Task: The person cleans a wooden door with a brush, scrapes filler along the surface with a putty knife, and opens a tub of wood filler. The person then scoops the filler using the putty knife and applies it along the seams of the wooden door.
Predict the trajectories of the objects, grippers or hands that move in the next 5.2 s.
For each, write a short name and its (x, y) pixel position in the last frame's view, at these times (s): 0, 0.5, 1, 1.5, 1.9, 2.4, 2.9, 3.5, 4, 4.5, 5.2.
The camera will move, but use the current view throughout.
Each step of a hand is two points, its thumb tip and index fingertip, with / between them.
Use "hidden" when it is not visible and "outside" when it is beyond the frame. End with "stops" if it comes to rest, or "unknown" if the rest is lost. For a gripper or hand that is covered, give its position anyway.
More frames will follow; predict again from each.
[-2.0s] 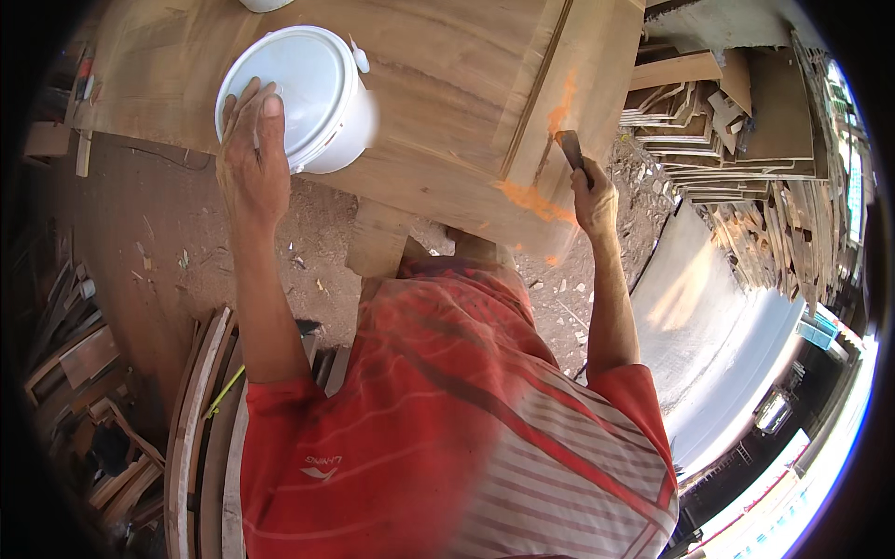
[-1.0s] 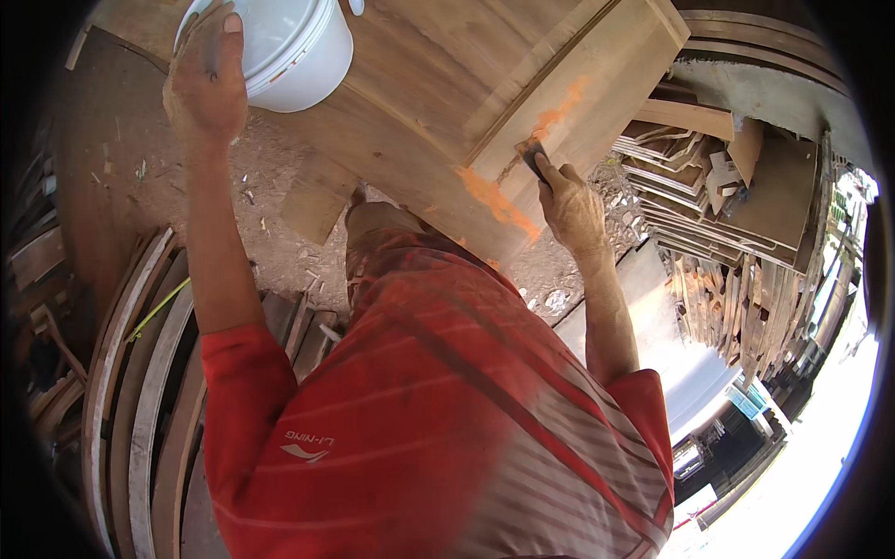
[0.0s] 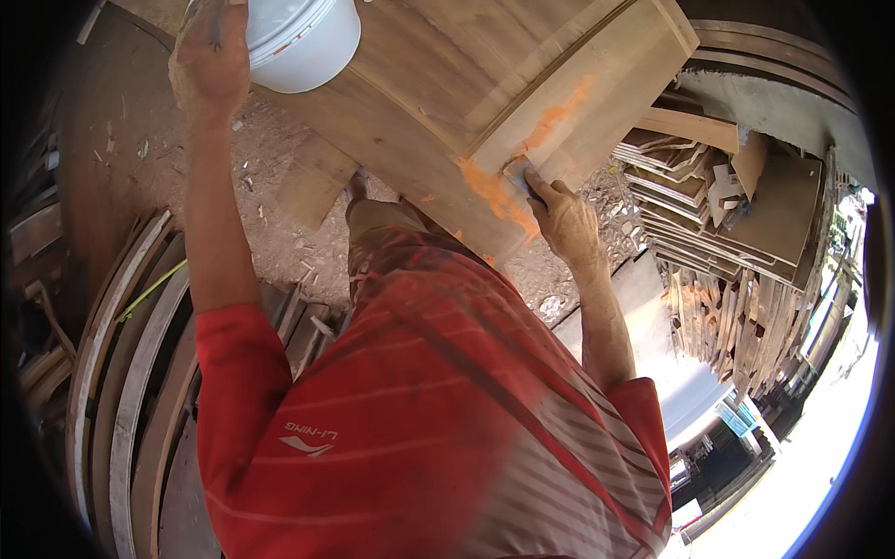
metal putty knife with dark handle: (524, 179) (518, 180) (506, 191) (529, 168) (510, 204) (511, 199) (509, 199) (578, 132) (591, 115) (579, 136) (572, 142)
left hand: outside outside outside outside outside outside outside outside (220, 5)/outside stops
right hand: (532, 202)/(531, 172) (520, 207)/(524, 179) (509, 217)/(511, 188) (527, 189)/(534, 162) (510, 226)/(510, 197) (513, 223)/(514, 192) (510, 220)/(514, 191) (582, 154)/(581, 136) (594, 139)/(595, 116) (584, 156)/(582, 130) (578, 165)/(574, 141)

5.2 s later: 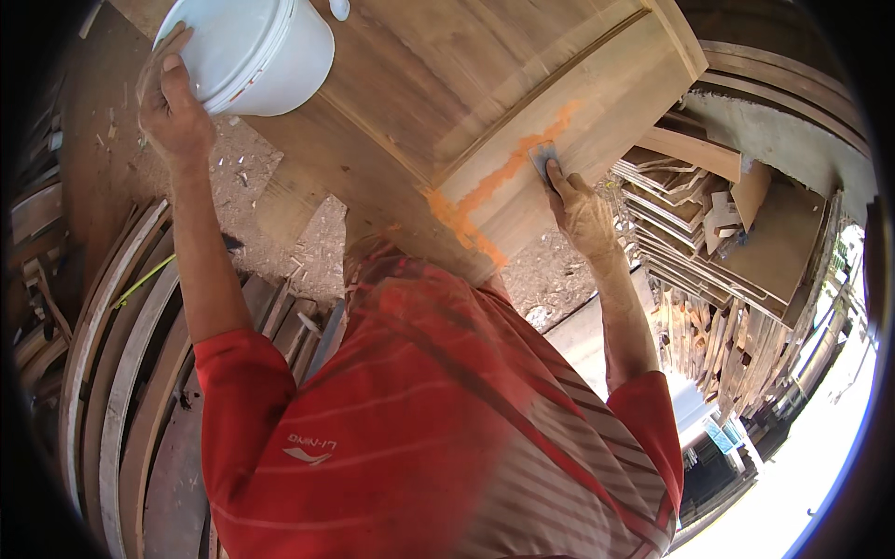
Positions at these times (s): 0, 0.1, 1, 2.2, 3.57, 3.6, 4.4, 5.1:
metal putty knife with dark handle: (548, 168) (548, 166) (526, 179) (590, 262) (650, 238) (645, 236) (664, 135) (683, 71)
left hand: (170, 57)/(189, 28) (161, 66)/(179, 35) (162, 65)/(183, 30) (185, 44)/(155, 33) (161, 86)/(174, 82) (162, 85)/(176, 81) (118, 167)/(130, 139) (179, 151)/(179, 144)
right hand: (552, 192)/(551, 167) (557, 192)/(555, 165) (530, 204)/(528, 173) (581, 277)/(587, 257) (648, 257)/(649, 234) (644, 254)/(643, 231) (670, 145)/(664, 150) (680, 73)/(679, 72)

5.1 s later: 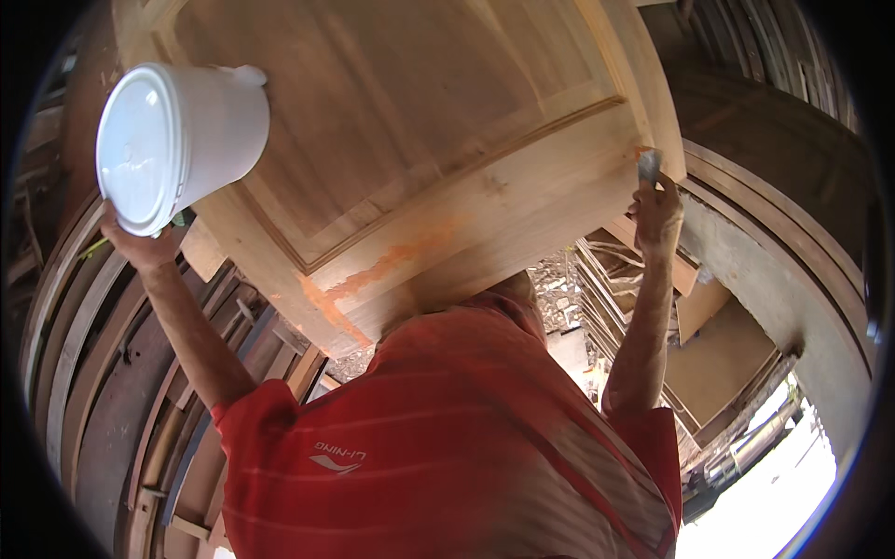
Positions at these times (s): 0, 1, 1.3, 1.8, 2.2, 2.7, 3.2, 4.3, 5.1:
metal putty knife with dark handle: (647, 176) (662, 202) (649, 194) (643, 183) (640, 235) (661, 187) (641, 196) (641, 175) (633, 141)
left hand: (118, 201)/(123, 184) (114, 222)/(119, 196) (115, 214)/(122, 179) (105, 219)/(114, 180) (109, 220)/(110, 190) (114, 215)/(115, 178) (115, 217)/(115, 178) (118, 211)/(117, 172) (111, 215)/(118, 174)
right hand: (641, 179)/(643, 174) (659, 215)/(654, 219) (647, 208)/(655, 193) (641, 203)/(655, 182) (639, 251)/(642, 235) (659, 201)/(658, 200) (639, 210)/(641, 200) (649, 193)/(650, 168) (635, 155)/(637, 131)

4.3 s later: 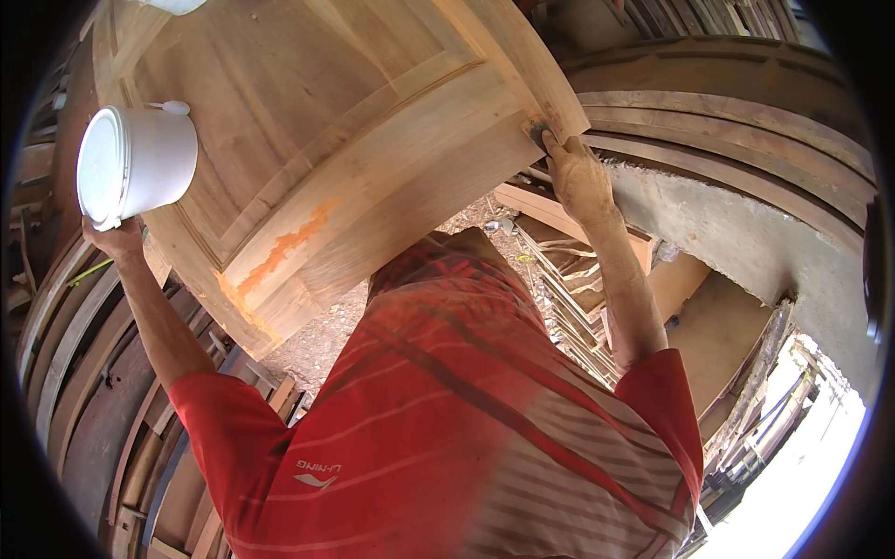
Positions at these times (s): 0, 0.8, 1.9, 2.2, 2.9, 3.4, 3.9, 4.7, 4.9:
metal putty knife with dark handle: (541, 141) (527, 109) (532, 149) (548, 167) (569, 173) (560, 173) (567, 176) (561, 173) (554, 179)
right hand: (555, 158)/(551, 132) (531, 123)/(530, 98) (541, 172)/(534, 146) (541, 190)/(556, 157) (570, 190)/(566, 193) (561, 188)/(562, 191) (567, 190)/(568, 196) (560, 187)/(566, 184) (549, 193)/(551, 191)

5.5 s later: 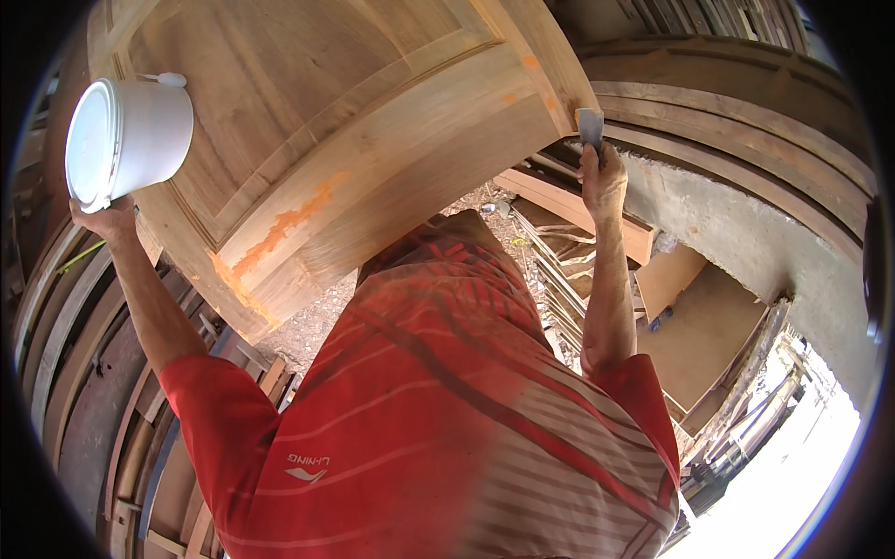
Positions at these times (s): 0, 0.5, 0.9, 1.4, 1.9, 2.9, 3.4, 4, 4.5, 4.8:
metal putty knife with dark handle: (592, 133) (582, 127) (578, 149) (547, 183) (552, 116) (551, 116) (550, 117) (556, 116) (553, 119) (548, 120)
left hand: (74, 194)/(86, 158) (74, 196)/(85, 162) (74, 196)/(86, 160) (77, 190)/(85, 157) (79, 192)/(89, 164) (112, 184)/(86, 179) (118, 188)/(83, 189) (87, 201)/(86, 174) (110, 200)/(84, 199) (100, 211)/(84, 198)
right hand: (589, 147)/(587, 154) (585, 147)/(590, 126) (583, 165)/(584, 139) (556, 200)/(554, 178) (545, 107)/(547, 113) (544, 106)/(542, 117) (547, 107)/(543, 117) (548, 102)/(549, 117) (543, 107)/(543, 120) (536, 109)/(539, 122)

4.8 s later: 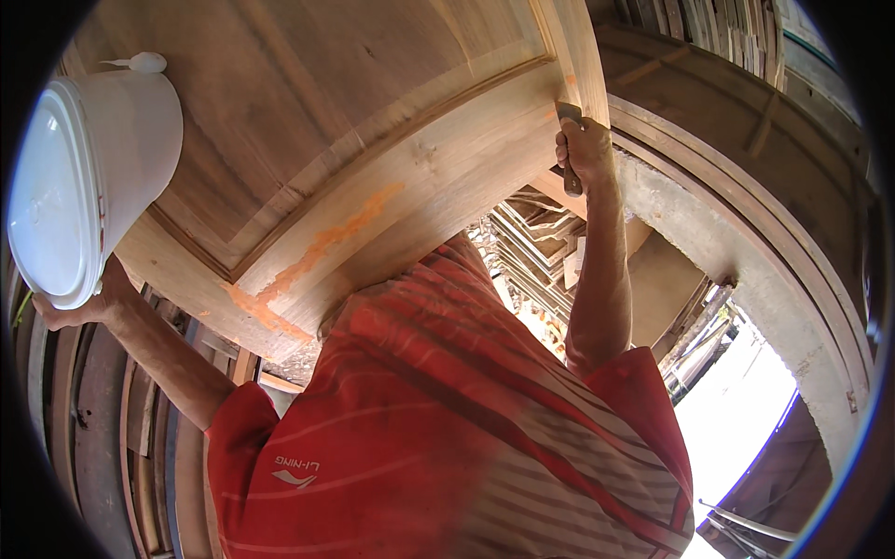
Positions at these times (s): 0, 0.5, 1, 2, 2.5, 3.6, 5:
metal putty knife with dark handle: (571, 131) (561, 134) (554, 137) (512, 157) (525, 156) (500, 164) (499, 166)
left hand: (61, 274)/(36, 262) (51, 279)/(43, 227) (60, 277)/(32, 248) (56, 269)/(39, 230) (75, 242)/(43, 259) (75, 237)/(40, 263) (81, 223)/(41, 260)
right hand: (562, 120)/(562, 131) (554, 126)/(552, 138) (546, 130)/(545, 140) (501, 149)/(502, 165) (518, 149)/(515, 157) (490, 158)/(495, 168) (488, 161)/(492, 172)

